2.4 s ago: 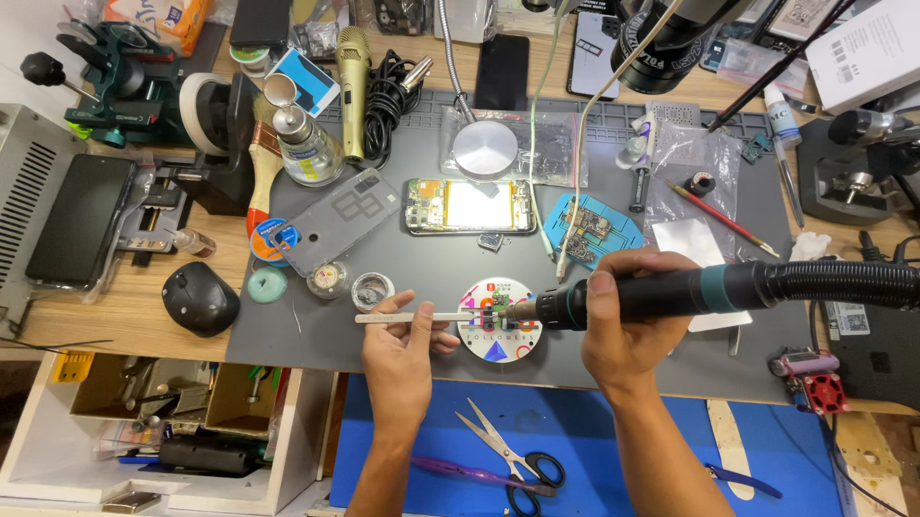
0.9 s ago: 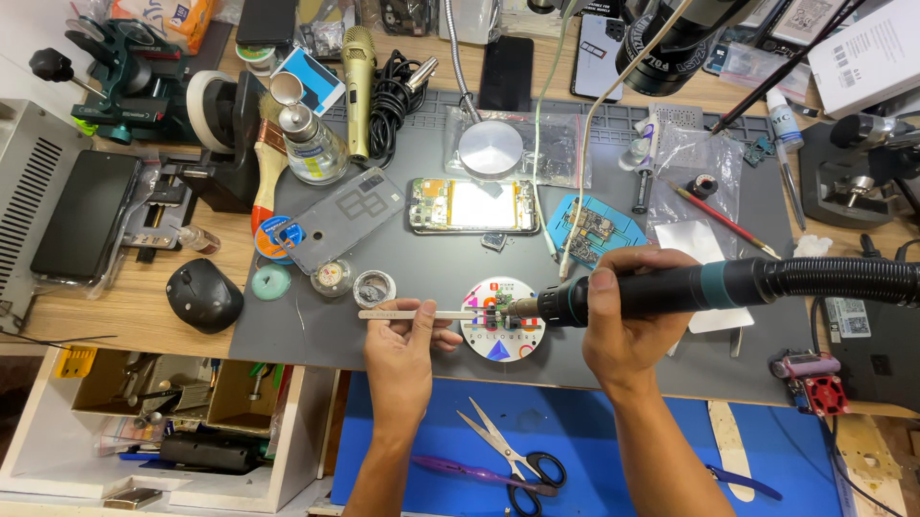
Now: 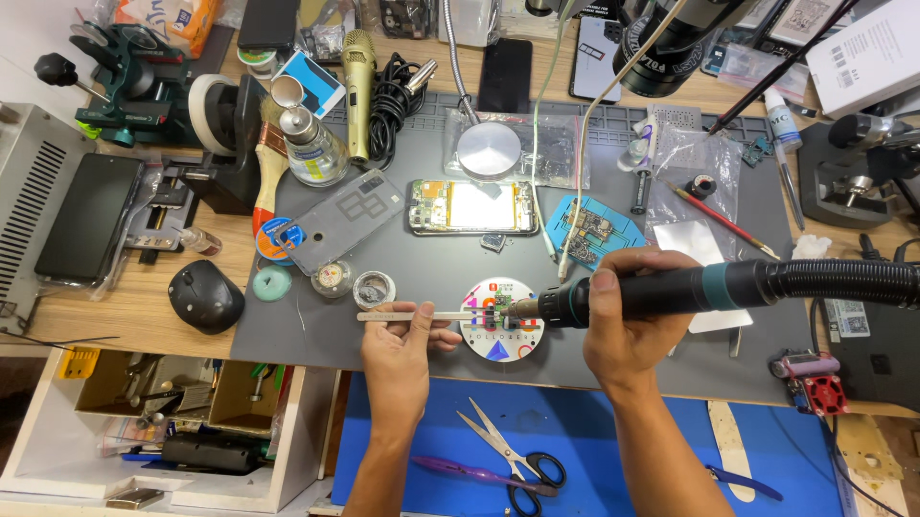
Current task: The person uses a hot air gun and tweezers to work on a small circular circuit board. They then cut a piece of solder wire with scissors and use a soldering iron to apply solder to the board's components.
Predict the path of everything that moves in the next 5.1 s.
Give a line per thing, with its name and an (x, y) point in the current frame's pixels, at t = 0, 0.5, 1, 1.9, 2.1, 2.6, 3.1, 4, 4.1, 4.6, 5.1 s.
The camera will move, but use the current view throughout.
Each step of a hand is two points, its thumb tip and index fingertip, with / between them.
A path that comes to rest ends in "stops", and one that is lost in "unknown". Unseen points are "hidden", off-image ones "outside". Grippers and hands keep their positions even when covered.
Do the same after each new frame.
black hot air gun with teal bands: (668, 292) (672, 300) outside outside outside stops
metal tweezers: (417, 316) (405, 323) (403, 323) (404, 323) (403, 325) (567, 371) (499, 349) (380, 350) (375, 358) (415, 370) (431, 355)
flux syringe with purple label and black plunger: (645, 165) (645, 165) (645, 165) (645, 165) (645, 165) (645, 165) (645, 165) (645, 165) (645, 165) (642, 141) (711, 248)
left hand: (425, 305)/(414, 308) (406, 310)/(397, 318) (404, 313)/(389, 318) (404, 311)/(391, 318) (409, 314)/(397, 323) (564, 390)/(570, 389) (498, 356)/(511, 349) (394, 348)/(380, 339) (378, 354)/(364, 343) (417, 352)/(439, 348) (430, 337)/(445, 308)
right hand: (604, 274)/(647, 259) (607, 284)/(649, 269) outside outside outside (714, 302)/(713, 282) (710, 316)/(702, 299) (687, 291)/(681, 275) (690, 259)/(681, 243) (630, 167)/(653, 146) (741, 265)/(716, 244)

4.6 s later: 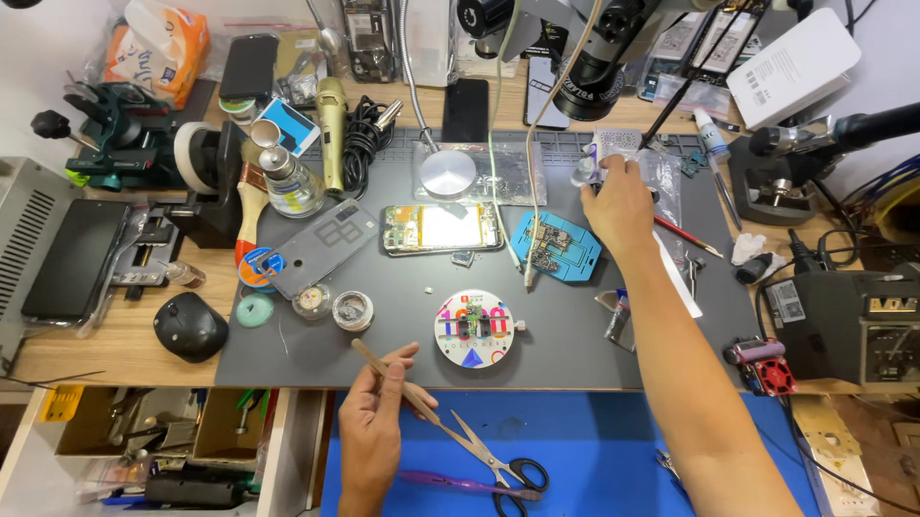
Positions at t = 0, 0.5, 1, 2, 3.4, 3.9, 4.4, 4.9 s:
metal tweezers: (395, 382) (410, 367) (427, 357) (423, 364) stops
flux syringe with purple label and black plunger: (595, 161) (656, 249) (642, 319) (530, 298) stops
left hand: (396, 364)/(418, 360) (408, 348)/(422, 322) (424, 334)/(442, 321) (419, 341)/(438, 344) stops
right hand: (586, 185)/(606, 165) (681, 261)/(661, 246) (632, 339)/(634, 307) (586, 264)/(555, 316) (579, 269)/(554, 318) stops

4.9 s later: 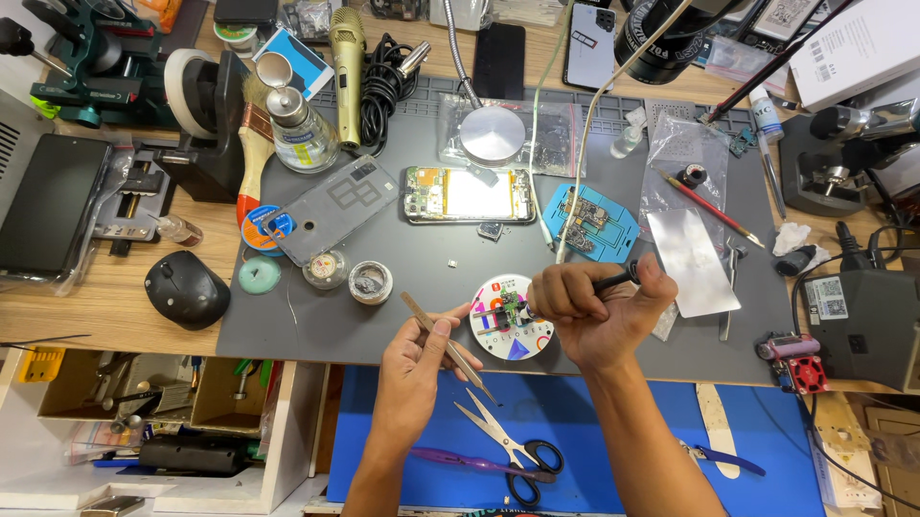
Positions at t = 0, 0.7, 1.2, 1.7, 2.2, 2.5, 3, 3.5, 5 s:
metal tweezers: (447, 346) (446, 345) (447, 346) (446, 346) (446, 346) (440, 338) (430, 328) (430, 323) (438, 326)
flux syringe with purple label and black plunger: (578, 292) (572, 282) (578, 288) (579, 286) (609, 281) (673, 294) (805, 348) (610, 352) (595, 349)
left hand: (443, 320)/(461, 324) (443, 320)/(461, 324) (443, 320)/(461, 324) (443, 320)/(460, 324) (444, 320)/(460, 323) (440, 320)/(455, 312) (441, 321)/(440, 303) (440, 312)/(431, 291) (430, 319)/(435, 315)
right hand: (640, 264)/(603, 313) (629, 254)/(592, 306) (641, 257)/(598, 313) (642, 256)/(600, 312) (710, 244)/(634, 304) (650, 326)/(679, 275) (753, 353)/(767, 325) (591, 345)/(599, 332) (629, 326)/(624, 307)

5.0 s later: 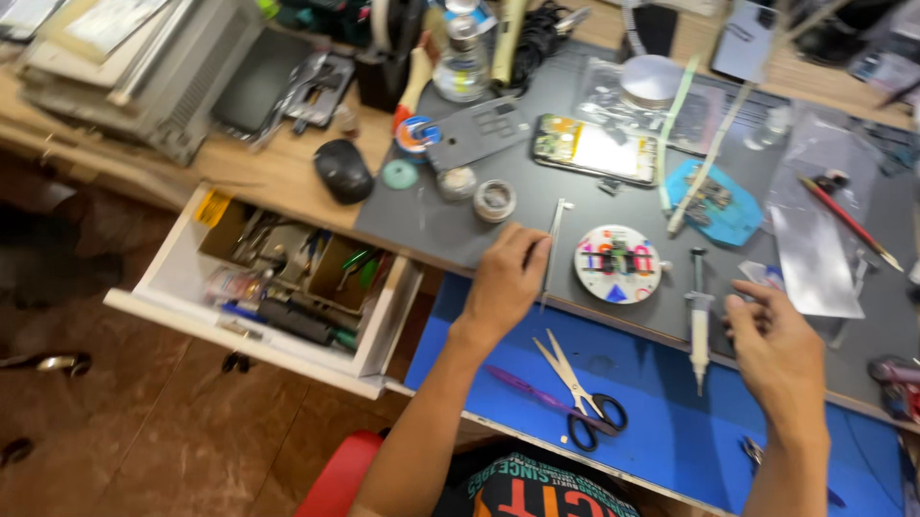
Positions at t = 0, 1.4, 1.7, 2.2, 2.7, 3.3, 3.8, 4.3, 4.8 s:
small green spool of solder wick: (398, 174) (398, 174) (398, 174) (398, 174) (398, 174) (398, 174) (398, 174) (398, 174) (390, 228)
left hand: (546, 241)/(548, 242) (523, 232)/(529, 235) (524, 233)/(529, 235) (523, 234)/(529, 235) (532, 240)/(537, 242) (527, 241)/(534, 243) (359, 292)/(365, 289) (356, 311)/(363, 310) (356, 307)/(364, 304)
right hand: (735, 302)/(732, 286) (740, 304)/(726, 287) (743, 302)/(730, 286) (746, 302)/(728, 288) (742, 301)/(723, 289) (743, 298)/(720, 289) (752, 273)/(741, 256) (395, 218)/(392, 182) (391, 244)/(396, 214)

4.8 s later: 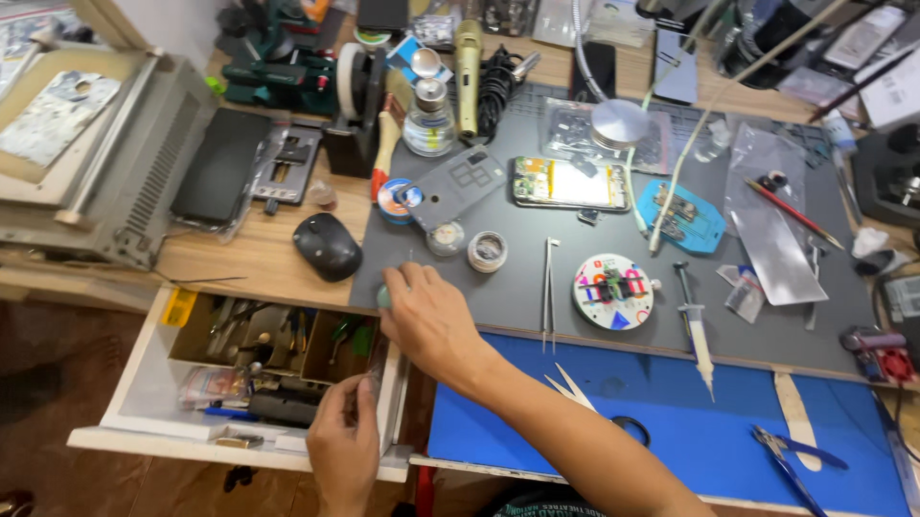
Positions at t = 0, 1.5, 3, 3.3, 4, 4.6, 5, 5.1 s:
small green spool of solder wick: (385, 297) (591, 386) (577, 382) (562, 381) (604, 397) (610, 395) stops
black-handled scissors: (592, 409) (614, 423) (655, 411) (674, 408) (705, 421) (716, 413) (709, 407) (709, 406)
left hand: (364, 386)/(370, 380) (602, 376)/(605, 382) (597, 376)/(600, 379) (586, 376)/(586, 380) (626, 388)/(626, 400) (631, 382)/(630, 391) (638, 388)/(634, 396) (639, 388)/(634, 396)
right hand: (388, 312)/(390, 282) (608, 455)/(614, 429) (647, 461)/(641, 419) (647, 473)/(641, 424) (672, 485)/(634, 458) (665, 474)/(628, 442) (644, 468)/(623, 435) (642, 467)/(623, 433)

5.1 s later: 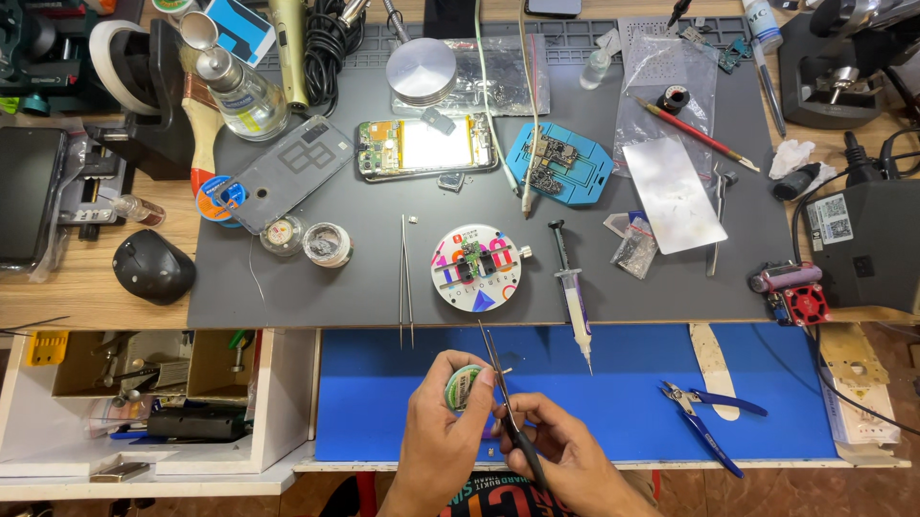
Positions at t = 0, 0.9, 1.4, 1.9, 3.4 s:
small green spool of solder wick: (464, 388) (474, 387) (405, 360) (445, 370) (480, 386)
black-handled scissors: (509, 409) (518, 405) (535, 407) (540, 386) (540, 386)
left hand: (489, 374)/(490, 381) (496, 370)/(497, 381) (415, 351)/(428, 342) (457, 370)/(466, 345) (502, 384)/(511, 375)
right hand: (506, 452)/(497, 415) (505, 440)/(500, 406) (543, 441)/(550, 411) (539, 434)/(535, 422) (529, 379)/(534, 391)

